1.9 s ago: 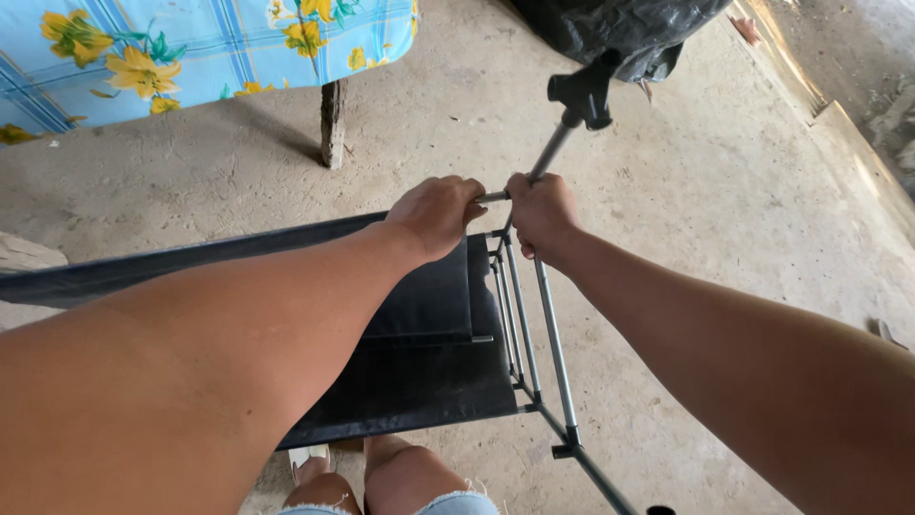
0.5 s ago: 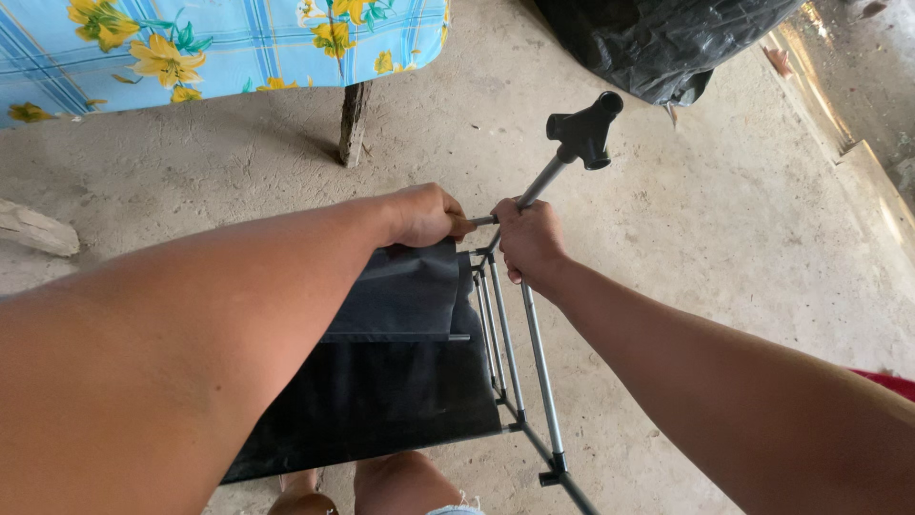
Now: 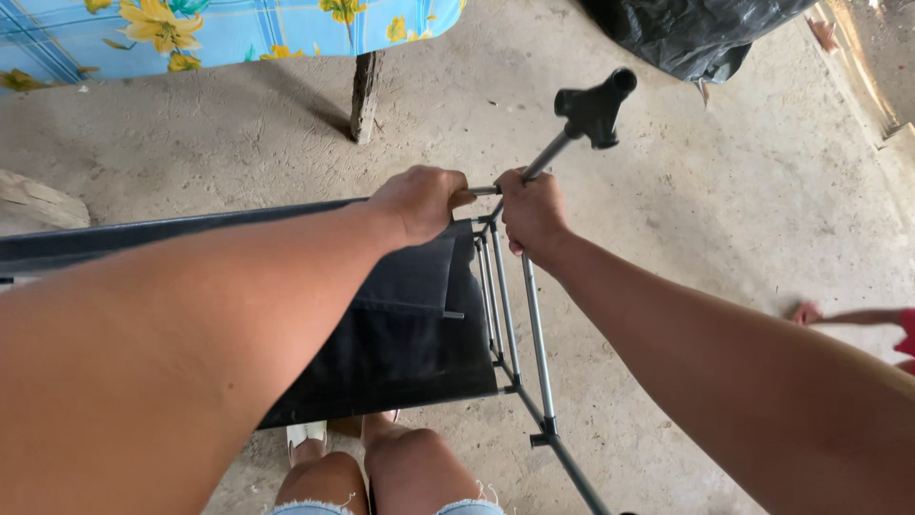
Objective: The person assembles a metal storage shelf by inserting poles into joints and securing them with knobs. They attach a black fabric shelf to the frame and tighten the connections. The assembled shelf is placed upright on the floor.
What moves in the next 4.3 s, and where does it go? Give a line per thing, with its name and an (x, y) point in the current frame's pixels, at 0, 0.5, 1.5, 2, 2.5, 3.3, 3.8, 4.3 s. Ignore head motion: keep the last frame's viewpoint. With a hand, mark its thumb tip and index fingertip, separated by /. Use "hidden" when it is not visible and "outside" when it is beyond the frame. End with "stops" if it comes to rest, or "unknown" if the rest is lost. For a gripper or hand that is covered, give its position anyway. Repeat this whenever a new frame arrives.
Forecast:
black fabric shelf panel with metal rods: (389, 280) (385, 268) (242, 207) (398, 256) (385, 259) (358, 246) (343, 245) (338, 239)
metal rack frame with black fabric shelves: (372, 358) (373, 351) (375, 318) (381, 322) (380, 316) (387, 308) (381, 307) (384, 296)
left hand: (467, 199)/(457, 208) (463, 185)/(460, 187) (479, 182)/(468, 178) (483, 206)/(482, 192) (447, 217)/(468, 195) (443, 202)/(464, 178) (444, 192)/(465, 168) (441, 191)/(468, 153)
right hand: (505, 173)/(498, 190) (509, 160)/(499, 179) (538, 185)/(543, 174) (579, 182)/(603, 163) (586, 157)/(588, 150) (611, 158)/(634, 142) (617, 134)/(611, 135) (594, 116)/(586, 110)

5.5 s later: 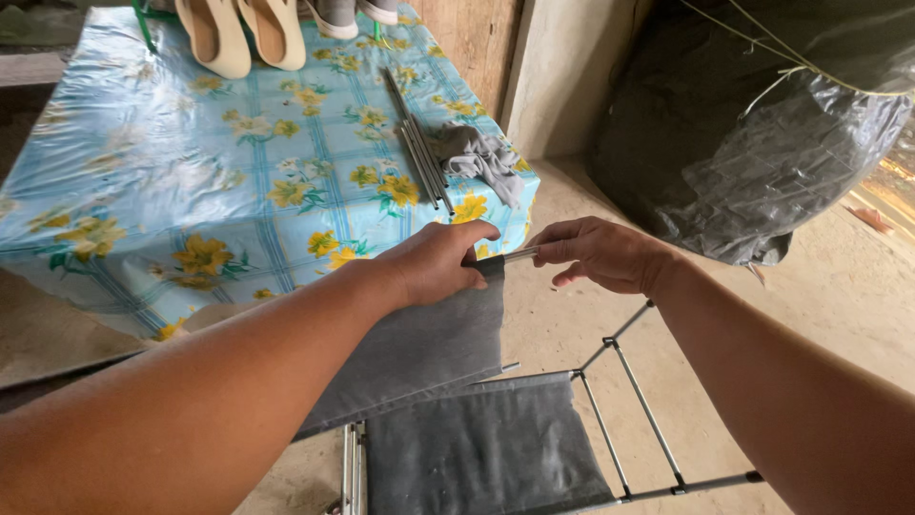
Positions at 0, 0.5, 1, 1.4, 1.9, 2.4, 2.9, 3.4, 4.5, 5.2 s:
black fabric shelf panel with metal rods: (386, 355) (317, 300) (209, 274) (143, 266) (128, 237) (146, 180) (177, 186) (223, 184) (241, 198) (247, 199)
left hand: (484, 285)/(495, 233) (450, 233)/(460, 178) (367, 191)/(381, 139) (252, 185)/(283, 171) (256, 154)/(275, 158) (249, 107)/(268, 112) (245, 109)/(263, 119) (247, 113)/(276, 109) (300, 169)/(294, 135) (308, 167)/(299, 141)
right hand: (541, 249)/(528, 254) (473, 209)/(462, 214) (423, 168)/(427, 179) (415, 142)/(413, 156) (427, 111)/(417, 130) (405, 70)/(405, 90) (394, 105)/(419, 74) (362, 247)/(378, 230) (359, 244)/(388, 225) (356, 233)/(363, 229)

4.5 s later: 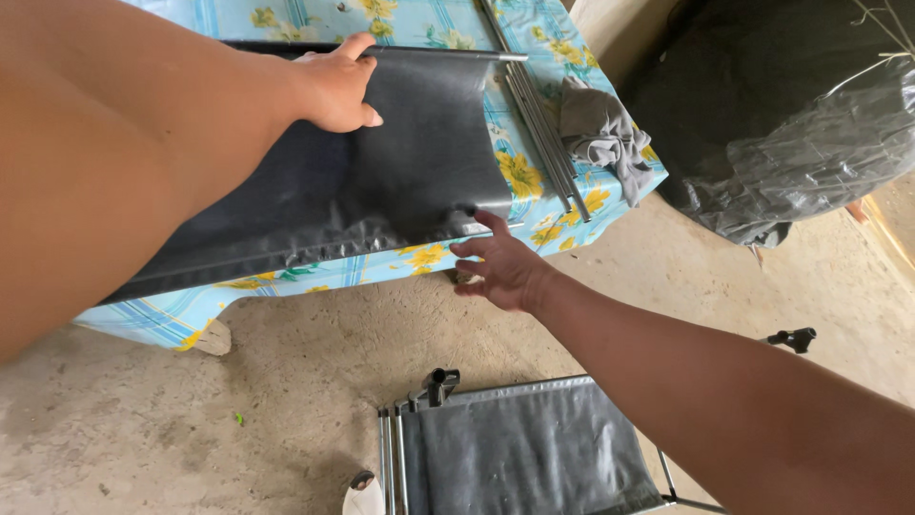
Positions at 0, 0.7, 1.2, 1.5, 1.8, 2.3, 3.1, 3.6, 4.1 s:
black fabric shelf panel with metal rods: (315, 172) (315, 168) (327, 158) (321, 175) (323, 138) (294, 140) (271, 128) (295, 115) (294, 114)
left hand: (375, 120)/(365, 59) (375, 110)/(357, 61) (361, 133)/(374, 98) (345, 158)/(334, 123) (315, 153)/(291, 114) (312, 169)/(283, 129) (306, 223)/(319, 180) (299, 189)/(313, 161) (399, 283)/(400, 239)
right hand: (454, 250)/(473, 216) (449, 232)/(451, 222) (446, 222)/(452, 186) (455, 210)/(465, 178) (450, 210)/(466, 169) (450, 229)/(456, 177) (459, 185)/(468, 170) (466, 207)/(467, 164) (507, 250)/(510, 236)

